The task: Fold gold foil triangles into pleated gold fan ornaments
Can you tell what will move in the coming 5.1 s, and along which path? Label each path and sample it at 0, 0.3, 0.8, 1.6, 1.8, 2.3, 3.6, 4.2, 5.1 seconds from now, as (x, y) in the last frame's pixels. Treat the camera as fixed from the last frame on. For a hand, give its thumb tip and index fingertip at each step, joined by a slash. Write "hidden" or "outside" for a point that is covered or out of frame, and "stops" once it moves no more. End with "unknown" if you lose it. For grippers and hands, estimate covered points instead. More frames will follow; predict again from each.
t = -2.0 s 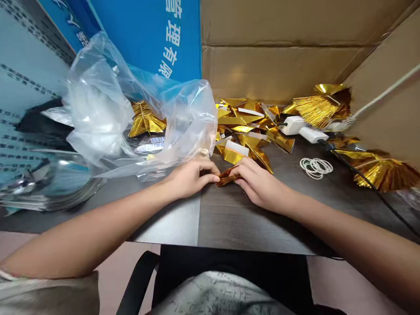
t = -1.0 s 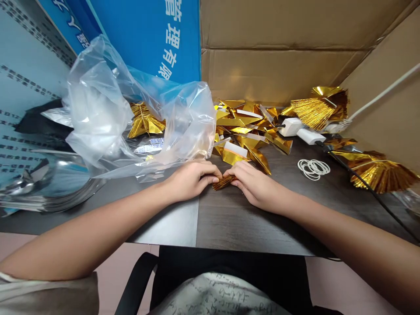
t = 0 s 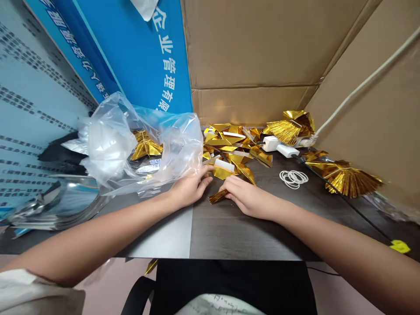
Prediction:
pleated stack of folded gold foil: (219, 196) (231, 188) (231, 202) (234, 201) (233, 201) (234, 187) (235, 207) (234, 208) (229, 207)
gold foil triangle piece: (223, 169) (225, 169) (219, 180) (218, 198) (218, 198) (210, 185) (212, 195) stops
left hand: (209, 178)/(214, 170) (221, 167)/(217, 163) (212, 168)/(217, 166) (220, 179)/(222, 181) (216, 194)/(209, 189) (201, 182)/(203, 178) (203, 204)/(201, 200) (202, 191)/(200, 192) (200, 191)/(196, 193)
right hand: (226, 194)/(222, 197) (239, 186)/(234, 188) (239, 199)/(232, 202) (239, 198)/(230, 198) (240, 198)/(229, 199) (240, 186)/(231, 183) (240, 204)/(234, 208) (239, 204)/(235, 208) (235, 204)/(228, 207)

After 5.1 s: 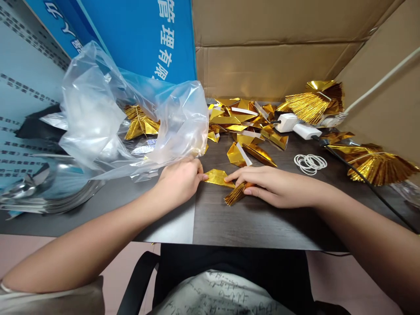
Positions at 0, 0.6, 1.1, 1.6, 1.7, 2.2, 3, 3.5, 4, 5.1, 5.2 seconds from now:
pleated stack of folded gold foil: (236, 193) (224, 183) (224, 182) (221, 185) (221, 184) (248, 183) (241, 195) (247, 182) (246, 183) stops
gold foil triangle piece: (238, 155) (238, 155) (238, 155) (238, 155) (238, 155) (245, 158) (229, 180) (228, 175) (226, 176) (225, 173) (224, 173)
left hand: (203, 174)/(198, 177) (217, 180)/(220, 175) (217, 179)/(220, 182) (217, 179)/(218, 184) (217, 174)/(219, 178) (240, 161)/(238, 162) (221, 180)/(221, 185) (221, 191)/(218, 189) (217, 188)/(213, 189) (210, 176)/(205, 179) (211, 176)/(205, 178)
right hand: (243, 191)/(234, 193) (233, 183)/(229, 184) (230, 184)/(219, 174) (230, 182)/(225, 185) (230, 183)/(226, 185) (256, 178)/(254, 181) (249, 191)/(243, 195) (254, 179)/(249, 182) (253, 181)/(247, 184) (250, 181)/(239, 178) (250, 180)/(243, 181)

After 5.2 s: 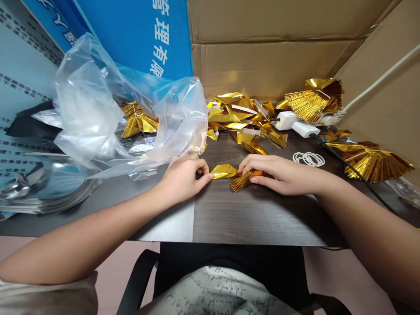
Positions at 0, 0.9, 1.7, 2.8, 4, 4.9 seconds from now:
pleated stack of folded gold foil: (243, 181) (240, 183) (227, 179) (222, 177) (229, 187) (250, 177)
gold foil triangle piece: (255, 150) (255, 150) (255, 150) (255, 150) (264, 153) (232, 170)
left hand: (210, 175)/(204, 177) (206, 169)/(206, 167) (214, 170)/(216, 166) (217, 172)/(220, 175) (245, 150)/(254, 143) (223, 152)/(218, 160)
right hand: (250, 179)/(242, 179) (248, 181)/(232, 176) (234, 180)/(230, 179) (230, 176)/(222, 174) (237, 185)/(227, 186) (257, 177)/(244, 177)

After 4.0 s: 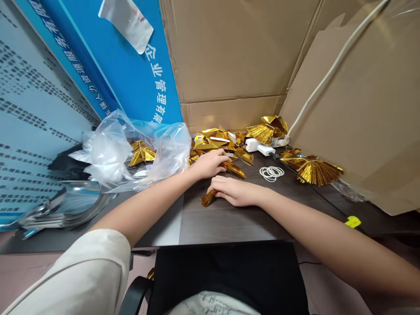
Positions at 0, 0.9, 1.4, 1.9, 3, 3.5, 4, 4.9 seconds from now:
pleated stack of folded gold foil: (209, 197) (223, 187) (224, 190) (226, 189) (213, 203) (206, 192) (205, 192) (210, 185)
gold foil triangle piece: (234, 169) (205, 180) (204, 179) (204, 180) (195, 187) (194, 173) (196, 165) (198, 177)
left hand: (224, 169)/(230, 163) (205, 171)/(202, 178) (203, 178)/(203, 180) (201, 180)/(206, 182) (199, 183)/(199, 180) (209, 179)/(207, 174) (200, 167)/(205, 163) (202, 183)/(204, 180)
right hand: (214, 194)/(208, 197) (227, 186)/(220, 188) (227, 188)/(220, 189) (229, 186)/(224, 189) (219, 198)/(213, 203) (212, 191)/(207, 193) (212, 191)/(206, 192) (216, 185)/(211, 187)

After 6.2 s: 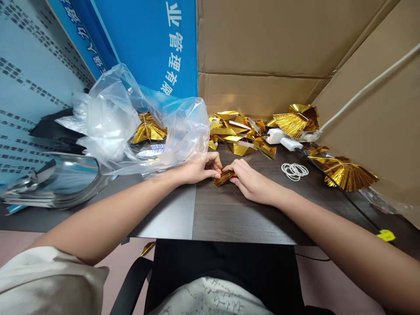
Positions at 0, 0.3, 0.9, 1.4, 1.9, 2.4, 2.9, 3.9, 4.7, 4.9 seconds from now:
pleated stack of folded gold foil: (223, 178) (223, 178) (224, 179) (249, 161) (250, 171) (242, 181) (242, 181) (242, 182) (234, 180) (232, 178)
gold foil triangle piece: (242, 149) (242, 149) (242, 149) (242, 148) (226, 166) (231, 172) (230, 170) stops
left hand: (221, 175)/(218, 171) (221, 174)/(220, 173) (221, 167)/(220, 170) (238, 146)/(230, 142) (227, 158)/(229, 156) (222, 173)/(220, 175) (221, 173)/(217, 175) (216, 174)/(216, 169) (213, 174)/(212, 174) (217, 174)/(216, 175)
right hand: (231, 179)/(224, 175) (231, 178)/(227, 179) (231, 177)/(227, 177) (256, 161)/(252, 162) (256, 170)/(252, 170) (248, 179)/(239, 177) (248, 180)/(241, 178) (248, 179)/(241, 178) (241, 178)/(236, 178) (239, 177)/(234, 177)

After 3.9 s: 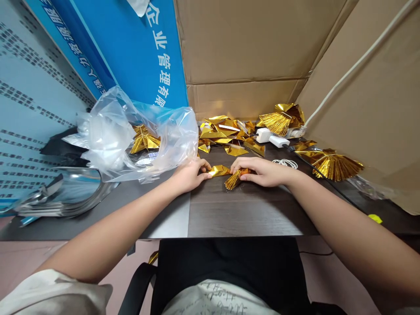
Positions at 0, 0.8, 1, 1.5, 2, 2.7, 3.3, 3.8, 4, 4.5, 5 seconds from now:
pleated stack of folded gold foil: (234, 180) (226, 179) (224, 177) (221, 176) (219, 177) (218, 177) (220, 173) (223, 171) stops
left hand: (210, 175)/(209, 170) (207, 175)/(206, 176) (210, 175)/(209, 176) (213, 177)/(216, 176) (214, 176)/(218, 177) (218, 178)/(217, 178) (222, 180)/(217, 173) (216, 172)/(214, 172) (215, 173)/(214, 172) (218, 176)/(215, 170) (216, 173)/(213, 174)
right hand: (238, 177)/(233, 177) (231, 177)/(228, 177) (230, 176)/(226, 176) (227, 175)/(216, 166) (225, 176)/(213, 167) (223, 177)/(212, 171) (224, 176)/(212, 168) (223, 178)/(218, 159) (223, 179)/(217, 166) (223, 175)/(226, 176) (223, 174)/(224, 175)

